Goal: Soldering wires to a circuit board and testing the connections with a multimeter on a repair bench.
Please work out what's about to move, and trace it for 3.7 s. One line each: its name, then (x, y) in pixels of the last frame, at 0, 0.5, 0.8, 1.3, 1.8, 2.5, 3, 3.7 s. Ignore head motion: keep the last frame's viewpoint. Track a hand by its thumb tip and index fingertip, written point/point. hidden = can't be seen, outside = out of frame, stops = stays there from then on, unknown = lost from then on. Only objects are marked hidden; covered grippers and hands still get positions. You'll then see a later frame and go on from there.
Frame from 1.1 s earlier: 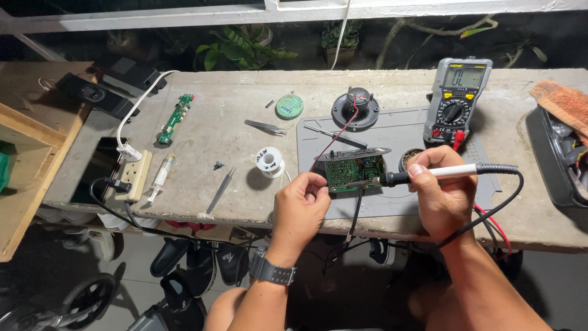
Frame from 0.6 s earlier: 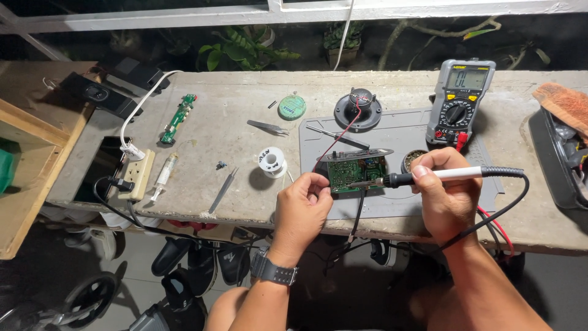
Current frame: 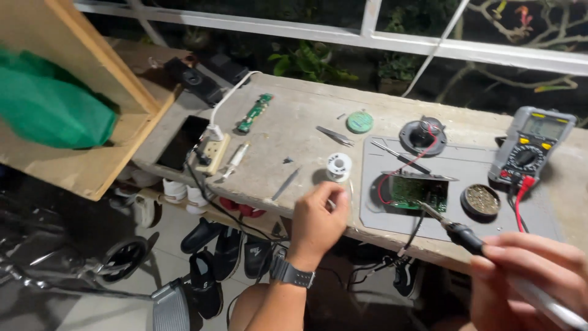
soldering iron with white handle: (510, 274) (299, 156) (293, 146) (294, 154) stops
white plug with white cable: (215, 133) (215, 133) (215, 133) (215, 133) (215, 133) (215, 133) (215, 133) (216, 90)
straight metal tweezers: (286, 184) (274, 168) (270, 165) (264, 175) stops
left hand: (341, 192)/(343, 195) (269, 177)/(269, 174) (264, 177)/(263, 171) (266, 171)/(265, 165) (327, 175)/(330, 170) (359, 188)/(363, 183) (281, 184)/(285, 179) (243, 172)/(246, 167)
right hand: (477, 239)/(486, 245) (310, 165)/(294, 153) (300, 159)/(296, 154) (337, 208)/(323, 197) (480, 212)/(471, 198) (438, 225)/(433, 220) (345, 246)/(335, 251) (191, 94)/(207, 83)

